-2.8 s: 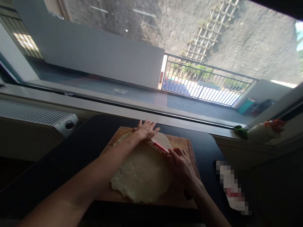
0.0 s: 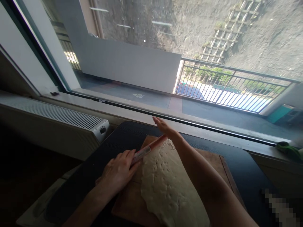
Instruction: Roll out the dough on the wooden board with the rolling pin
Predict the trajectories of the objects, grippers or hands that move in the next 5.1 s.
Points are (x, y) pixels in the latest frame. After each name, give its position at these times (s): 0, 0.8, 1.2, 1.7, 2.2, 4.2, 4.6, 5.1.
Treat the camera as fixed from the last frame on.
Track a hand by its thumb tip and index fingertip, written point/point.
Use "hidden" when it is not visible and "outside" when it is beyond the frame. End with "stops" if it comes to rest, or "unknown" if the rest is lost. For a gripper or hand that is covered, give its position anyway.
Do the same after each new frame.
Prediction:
rolling pin with red and white label: (140, 155) (136, 147) (144, 143) (148, 142) (167, 141) hidden (162, 151) (172, 146)
flat round sheet of dough: (171, 184) (171, 184) (174, 182) (174, 182) (173, 183) (180, 184) (184, 191) (182, 192)
left hand: (137, 159)/(135, 151) (136, 152)/(133, 153) (145, 147)/(142, 147) (150, 146)/(148, 143) (166, 145)/(167, 139) unknown
right hand: (154, 120)/(151, 119) (180, 140)/(177, 140) (175, 142)/(176, 143) (184, 142)/(183, 142) (190, 139)/(185, 138) (217, 206)/(211, 203) (229, 217)/(222, 210) (224, 209)/(220, 198)

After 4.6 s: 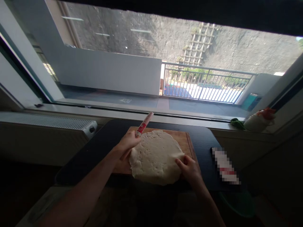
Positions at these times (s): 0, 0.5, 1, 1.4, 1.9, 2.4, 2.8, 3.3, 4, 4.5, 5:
rolling pin with red and white label: (138, 134) (147, 130) (138, 133) (134, 134) (132, 133) (153, 140) (168, 144) stops
left hand: (139, 140)/(138, 138) (151, 136)/(147, 133) (140, 140)/(139, 137) (134, 143)/(135, 138) (139, 140)/(136, 138) (135, 130)/(135, 140) (141, 143)/(137, 144) (134, 141)/(133, 140) (145, 142)/(147, 136) (141, 138)/(146, 135) (144, 135)/(146, 137)
right hand: (177, 159)/(178, 160) (177, 158)/(179, 155) (177, 142)/(176, 140) (178, 145)/(179, 136) (140, 146)/(139, 145) unknown

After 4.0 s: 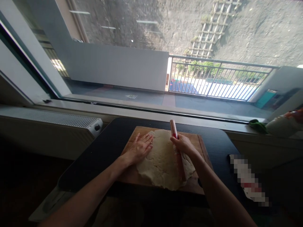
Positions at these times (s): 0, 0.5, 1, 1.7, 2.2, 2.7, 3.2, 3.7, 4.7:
rolling pin with red and white label: (177, 148) (177, 150) (178, 150) (177, 149) (178, 150) (177, 149) (146, 129) (142, 133) (130, 147)
left hand: (153, 146)/(155, 138) (149, 140)/(154, 136) (152, 137)/(154, 138) (155, 140)/(155, 139) (153, 141)/(150, 136) (150, 143)/(148, 135) (139, 135)/(140, 132) (138, 138)/(139, 137) (118, 158)/(121, 146)
right hand: (173, 138)/(174, 143) (172, 139)/(174, 143) (172, 138)/(174, 143) (172, 139)/(174, 143) (172, 139)/(174, 143) (170, 138)/(172, 141) (156, 128)/(151, 128) (170, 139)/(166, 131) (178, 147)/(174, 141)

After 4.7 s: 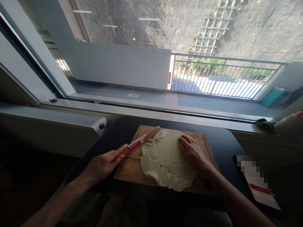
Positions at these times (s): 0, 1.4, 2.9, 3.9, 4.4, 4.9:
rolling pin with red and white label: (134, 145) (154, 117) (148, 118) (158, 118) (162, 116) (162, 115)
left hand: (123, 157)/(126, 144) (147, 144)/(148, 143) (143, 145)/(143, 143) (148, 144)/(150, 137) stops
right hand: (182, 146)/(179, 140) (146, 115)/(150, 120) (141, 117)/(145, 121) (150, 118)/(153, 121) (154, 115)/(157, 117) (155, 115)/(158, 117)

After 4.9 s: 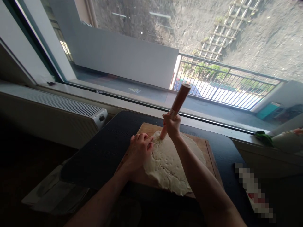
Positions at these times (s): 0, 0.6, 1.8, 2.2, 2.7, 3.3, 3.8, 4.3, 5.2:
rolling pin with red and white label: (172, 116) (167, 112) (167, 124) (164, 129) (160, 134) (168, 135) (164, 128) (152, 130) (157, 131)
left hand: (152, 145)/(155, 139) (152, 145)/(155, 139) (149, 144)/(153, 138) (145, 147)/(148, 141) (142, 152)/(146, 147) (142, 153)/(146, 148) (142, 153)/(146, 148) (142, 153)/(146, 148) (146, 153)/(146, 148)
right hand: (164, 115)/(167, 118) (160, 110)/(164, 115) (157, 121)/(161, 126) (153, 129)/(158, 133) (147, 134)/(153, 140) (156, 135)/(160, 140) (151, 130)/(155, 135) (143, 132)/(148, 136) (147, 134)/(152, 138)

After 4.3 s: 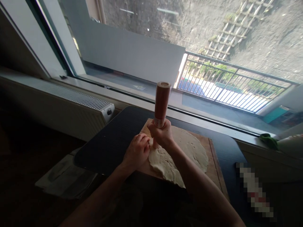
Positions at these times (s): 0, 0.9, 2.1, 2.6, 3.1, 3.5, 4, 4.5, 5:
rolling pin with red and white label: (160, 123) (164, 124) (172, 114) (180, 109) (175, 112) (177, 107) (181, 110) (174, 114) (176, 112)
right hand: (151, 124)/(155, 128) (155, 126)/(160, 130) (161, 112)/(165, 116) (167, 110)/(171, 114) (166, 112)/(170, 115) (168, 108)/(171, 111) (171, 110)/(173, 114) (166, 112)/(169, 115) (168, 109)/(171, 113)

